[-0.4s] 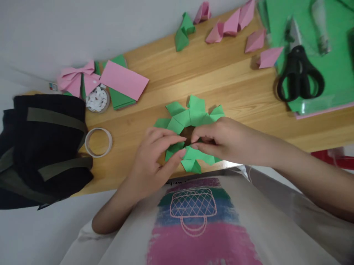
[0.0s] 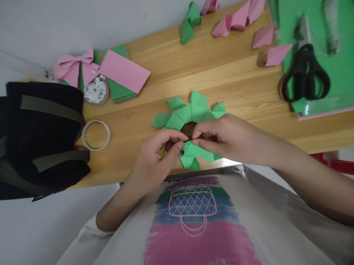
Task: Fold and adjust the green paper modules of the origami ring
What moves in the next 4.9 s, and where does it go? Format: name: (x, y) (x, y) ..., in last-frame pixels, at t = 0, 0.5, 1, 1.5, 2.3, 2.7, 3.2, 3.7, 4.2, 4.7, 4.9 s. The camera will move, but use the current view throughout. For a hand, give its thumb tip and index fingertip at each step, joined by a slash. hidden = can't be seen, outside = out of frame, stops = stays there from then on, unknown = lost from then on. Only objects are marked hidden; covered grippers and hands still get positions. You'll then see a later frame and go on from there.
left hand: (180, 142)/(188, 142) (182, 146)/(190, 143) (185, 145)/(188, 143) (185, 144)/(188, 143) (188, 144)/(185, 145) (189, 144)/(184, 148) (187, 141)/(185, 145) (185, 142)/(182, 149) (184, 141)/(185, 148) (183, 143)/(181, 146) (182, 143)/(181, 147)
right hand: (195, 142)/(197, 147) (194, 143)/(190, 143) (195, 140)/(192, 144) (194, 140)/(193, 144) (193, 139)/(198, 146) (194, 140)/(198, 146) (195, 140)/(193, 142) (200, 138)/(205, 147) (203, 137)/(205, 145) (191, 136)/(190, 141) (190, 138)/(190, 144)

